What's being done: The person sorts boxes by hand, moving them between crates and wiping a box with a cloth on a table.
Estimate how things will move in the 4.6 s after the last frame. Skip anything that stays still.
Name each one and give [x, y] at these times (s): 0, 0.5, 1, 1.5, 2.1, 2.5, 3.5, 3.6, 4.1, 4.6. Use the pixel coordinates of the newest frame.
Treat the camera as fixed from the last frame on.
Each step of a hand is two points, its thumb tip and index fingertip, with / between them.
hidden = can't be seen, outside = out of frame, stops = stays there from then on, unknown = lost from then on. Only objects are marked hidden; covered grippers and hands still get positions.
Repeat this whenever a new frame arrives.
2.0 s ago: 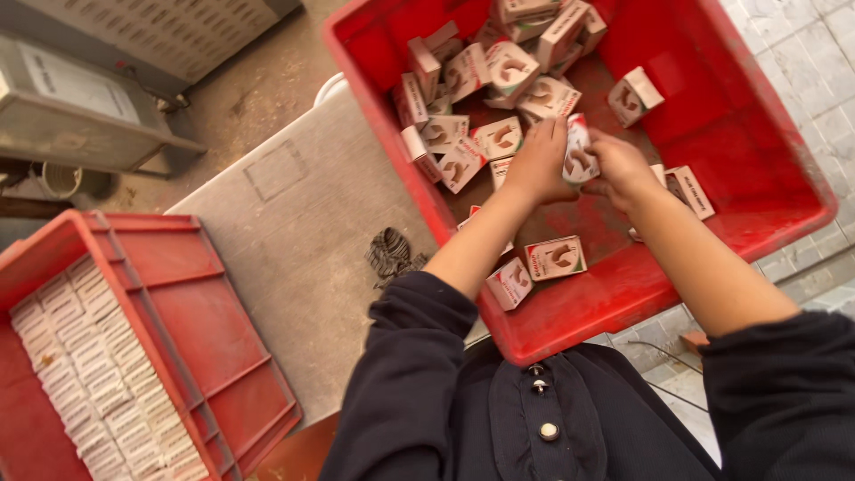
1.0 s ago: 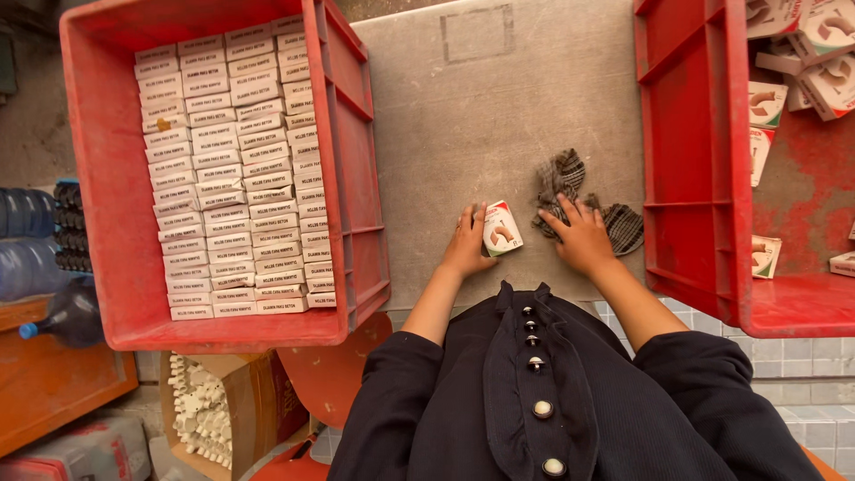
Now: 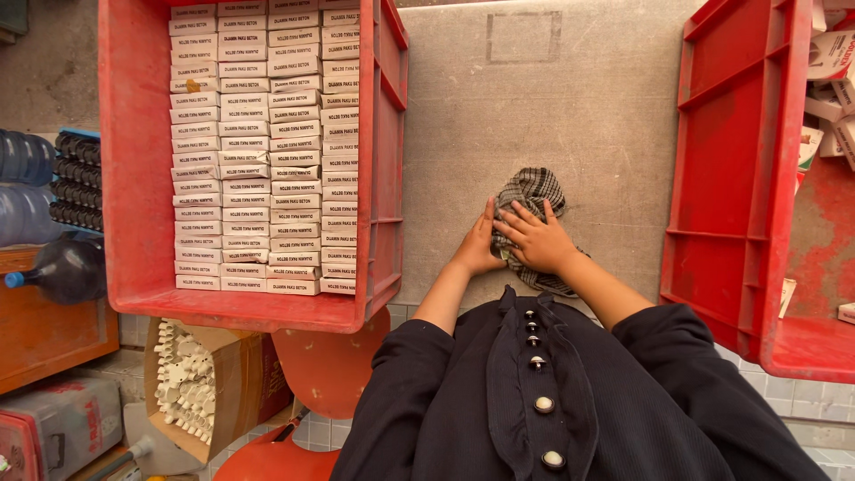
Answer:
small white cable clip box: [510, 241] [512, 235] [514, 226] [516, 227] [517, 233] [530, 241] [534, 235] [531, 235] [521, 242] [518, 244]
dark checkered cloth: [532, 218] [545, 227] [523, 256] [528, 256] [558, 242] [545, 251] [579, 220] [566, 223] [553, 232] [553, 229]
left hand: [511, 267]/[496, 196] [511, 271]/[496, 194] [511, 267]/[496, 194] [512, 268]/[497, 195] [523, 273]/[506, 192] [535, 270]/[522, 187] [531, 278]/[538, 196] [526, 273]/[527, 195] [526, 269]/[527, 197] [526, 270]/[518, 195]
right hand: [497, 250]/[484, 220] [519, 203]/[531, 190] [509, 270]/[494, 258] [518, 272]/[493, 258] [555, 225]/[556, 197] [543, 238]/[519, 227] [585, 207]/[567, 183] [571, 218]/[549, 197] [532, 249]/[519, 220] [520, 249]/[514, 228]

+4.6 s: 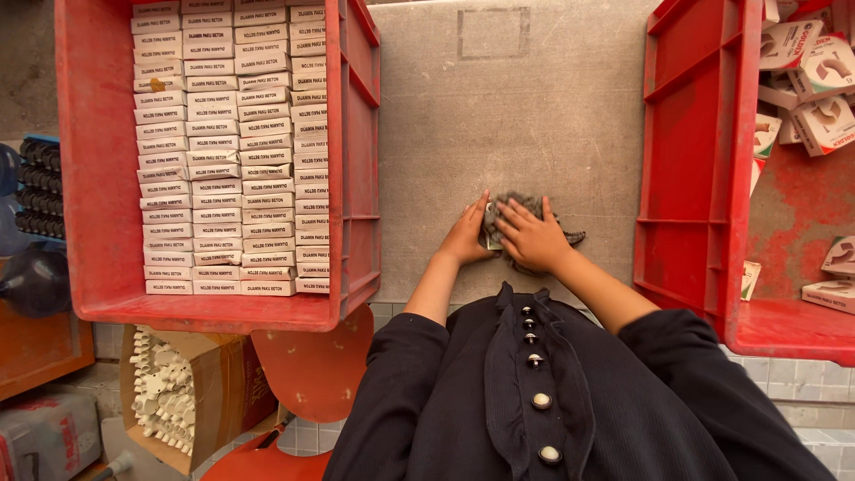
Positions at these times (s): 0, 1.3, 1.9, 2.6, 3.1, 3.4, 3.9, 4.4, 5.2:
small white cable clip box: [493, 237] [499, 219] [501, 208] [498, 212] [503, 224] [497, 220] [495, 224] hidden hidden
dark checkered cloth: [526, 220] [554, 221] [546, 214] [546, 211] [551, 225] [539, 222] [540, 223] [535, 222] [529, 213]
left hand: [502, 262]/[492, 188] [508, 257]/[493, 176] [515, 255]/[497, 170] [515, 256]/[499, 173] [499, 261]/[499, 183] [501, 257]/[494, 184] [501, 259]/[494, 184] [497, 258]/[484, 182] [495, 252]/[476, 179]
right hand: [495, 242]/[489, 221] [552, 231]/[535, 208] [520, 248]/[495, 231] [520, 233]/[493, 220] [543, 196]/[534, 185] [517, 252]/[494, 230] [512, 248]/[492, 224] [497, 248]/[479, 229] [482, 240]/[472, 225]

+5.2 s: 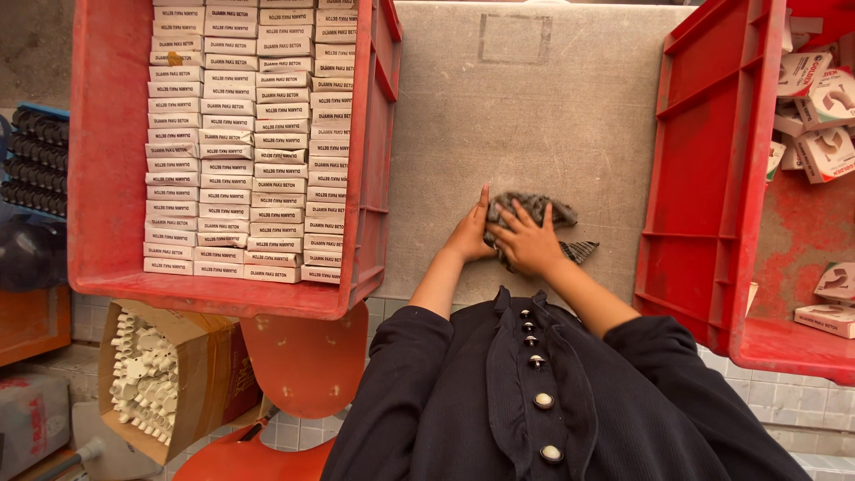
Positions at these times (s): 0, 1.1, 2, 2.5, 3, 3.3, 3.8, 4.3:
small white cable clip box: hidden [440, 204] [294, 270] [299, 280] [281, 280] stops
left hand: [503, 256]/[489, 183] [445, 268]/[391, 199] [293, 266]/[311, 242] [306, 272]/[320, 231] [298, 279]/[320, 234] [293, 280]/[325, 233] [300, 274]/[323, 229] [299, 271]/[322, 226]
right hand: [490, 243]/[481, 228] [486, 214]/[487, 196] [315, 294]/[309, 272] [327, 301]/[321, 290] [307, 295]/[277, 278] [306, 282]/[273, 287] [306, 287]/[280, 289] [298, 292]/[276, 287]

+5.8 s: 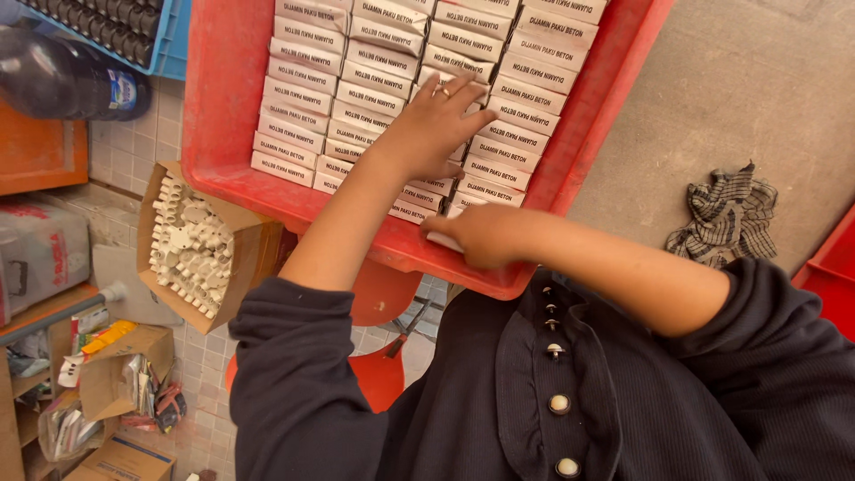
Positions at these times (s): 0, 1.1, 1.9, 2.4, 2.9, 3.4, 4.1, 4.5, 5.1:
small white cable clip box: [445, 239] [448, 228] [460, 234] [474, 237] stops
left hand: [456, 183]/[492, 122] [426, 211]/[476, 128] [436, 237]/[502, 164] [441, 240]/[513, 160] [440, 235]/[512, 148] [439, 240]/[491, 134] [492, 157]/[486, 36] [484, 93]/[419, 10] outside
right hand: [476, 253]/[425, 241] [474, 242]/[426, 230] [493, 229]/[499, 231] [484, 211]/[496, 217] [484, 198]/[491, 200] [486, 241]/[510, 167] [494, 163]/[503, 77] [484, 142]/[507, 45] outside

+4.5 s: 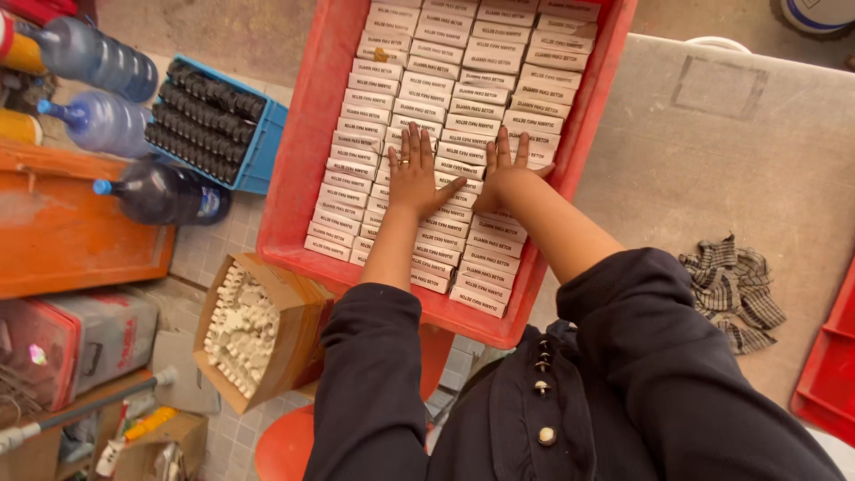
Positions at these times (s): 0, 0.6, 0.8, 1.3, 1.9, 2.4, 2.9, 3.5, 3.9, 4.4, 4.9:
dark checkered cloth: [731, 291] [731, 291] [731, 291] [731, 291] [731, 291] [731, 291] [731, 291] [681, 300] [686, 317] [671, 301] [677, 295]
small white cable clip box: hidden hidden outside outside outside outside [739, 246] [633, 283] [634, 279] [632, 272] [630, 270]
left hand: [476, 183]/[428, 132] [779, 272]/[817, 210] outside outside outside outside [766, 303]/[812, 221] [640, 327]/[661, 246] [632, 319]/[656, 245] [628, 317]/[648, 244] [633, 318]/[645, 241]
right hand: [482, 220]/[494, 151] [821, 287]/[819, 235] outside outside outside outside [815, 295]/outside [669, 298]/[659, 272] [642, 329]/[638, 302] [630, 323]/[616, 299] [633, 323]/[619, 300]

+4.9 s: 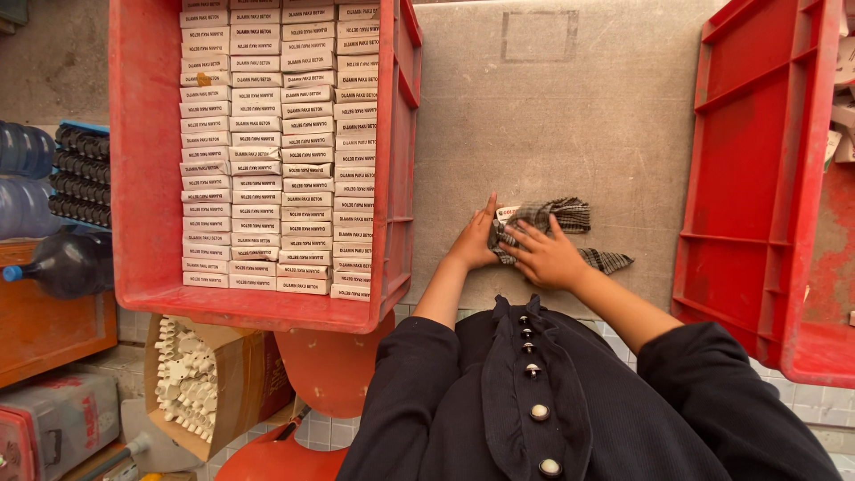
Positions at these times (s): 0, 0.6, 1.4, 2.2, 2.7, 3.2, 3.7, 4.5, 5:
dark checkered cloth: [553, 232] [550, 218] [564, 232] [563, 241] [564, 242] [599, 212] [600, 229] [590, 228] [592, 235]
small white cable clip box: [508, 220] [507, 244] [521, 224] [518, 229] [517, 234] [561, 222] [545, 222] [538, 213] [548, 219]
left hand: [508, 265]/[499, 191] [512, 269]/[494, 192] [525, 266]/[509, 183] [520, 272]/[519, 191] [519, 270]/[519, 192] [568, 263]/[539, 192] [540, 256]/[528, 185] stops
right hand: [509, 269]/[497, 251] [503, 241]/[492, 222] [530, 246]/[510, 230] [536, 257]/[524, 255] [549, 251]/[526, 248] [609, 200]/[595, 175] [562, 232]/[542, 208] [537, 251]/[528, 232] [532, 264]/[526, 245]

